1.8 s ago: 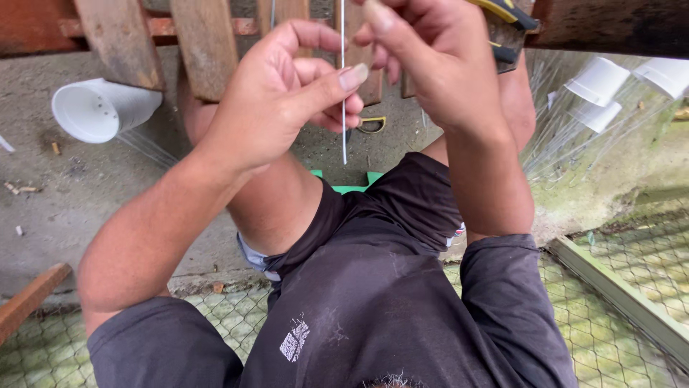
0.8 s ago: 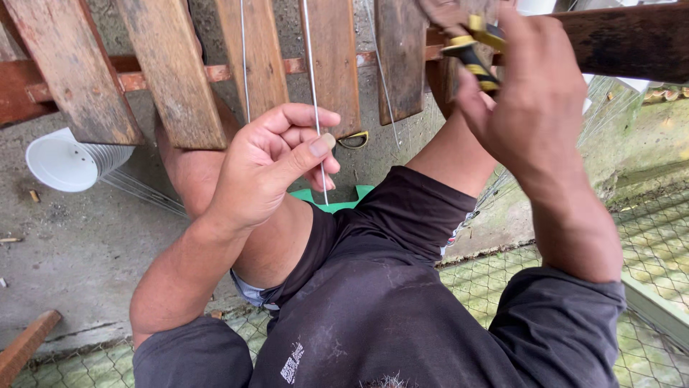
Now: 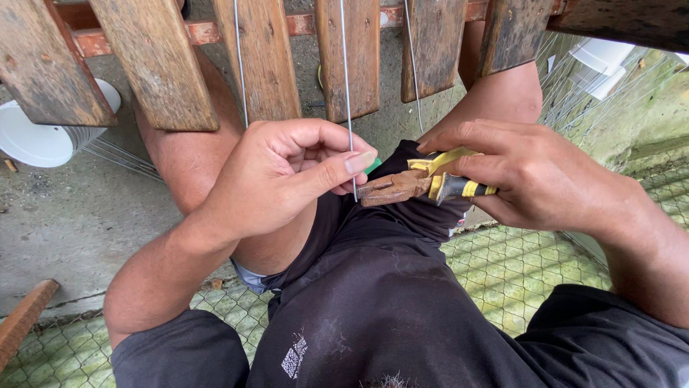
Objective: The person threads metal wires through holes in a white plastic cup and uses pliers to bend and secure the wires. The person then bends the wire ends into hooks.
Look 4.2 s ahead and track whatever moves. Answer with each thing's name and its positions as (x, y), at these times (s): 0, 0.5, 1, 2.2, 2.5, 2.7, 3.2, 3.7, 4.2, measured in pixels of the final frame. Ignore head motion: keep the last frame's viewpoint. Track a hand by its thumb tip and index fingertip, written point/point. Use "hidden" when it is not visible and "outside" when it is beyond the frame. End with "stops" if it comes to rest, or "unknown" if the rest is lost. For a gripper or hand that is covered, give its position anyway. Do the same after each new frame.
rusty pliers with yellow and black handles: (433, 183) (431, 182) (434, 179) (427, 183) (425, 182) (425, 181) (430, 173) (440, 179) (418, 190)
right hand: (469, 192)/(440, 168) (471, 178)/(443, 165) (472, 183)/(442, 166) (447, 194)/(454, 171) (433, 181)/(468, 173) (430, 172)/(476, 175) (443, 152)/(474, 162) (440, 211)/(436, 191) (434, 204)/(438, 224)

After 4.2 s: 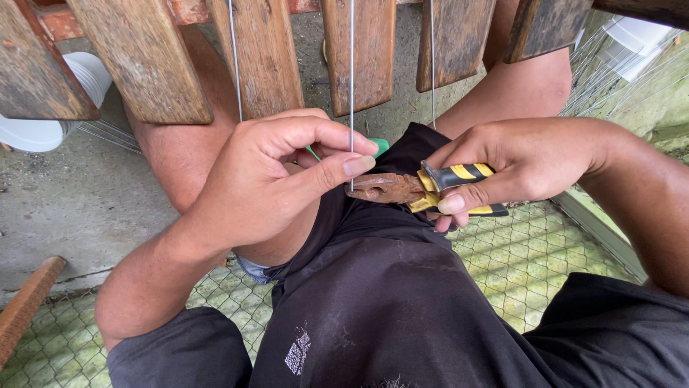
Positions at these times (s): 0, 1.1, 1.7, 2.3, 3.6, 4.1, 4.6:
straight metal wire: (352, 94) (352, 97) (351, 96) (349, 91) (309, 85) (339, 85) (341, 91)
rusty pliers with yellow and black handles: (428, 190) (428, 189) (424, 182) (422, 176) hidden (446, 176) (416, 181)
left hand: (355, 165)/(367, 149) (358, 162)/(362, 159) (358, 159)/(360, 155) (353, 154)/(358, 147) (316, 154)/(333, 147) (344, 156)/(357, 137) (346, 152)/(355, 136)
right hand: (447, 210)/(449, 228) (441, 233)/(435, 222) (437, 210)/(442, 183) (433, 206)/(439, 175) unknown

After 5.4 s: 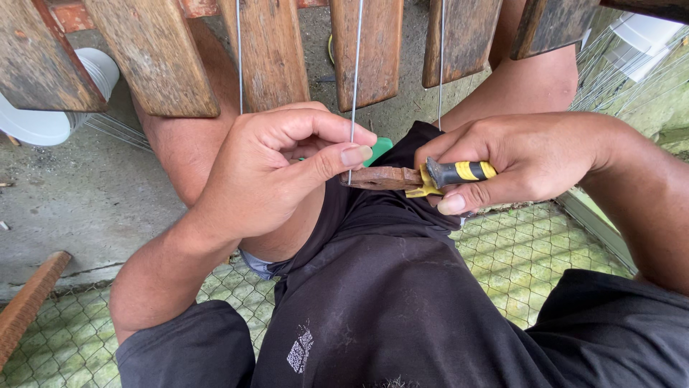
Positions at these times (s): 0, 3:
straight metal wire: (354, 91) (309, 45)
rusty pliers with yellow and black handles: (426, 179) outside
left hand: (354, 153)/(365, 141) (303, 141)/(317, 137)
right hand: (443, 214)/(457, 218) outside

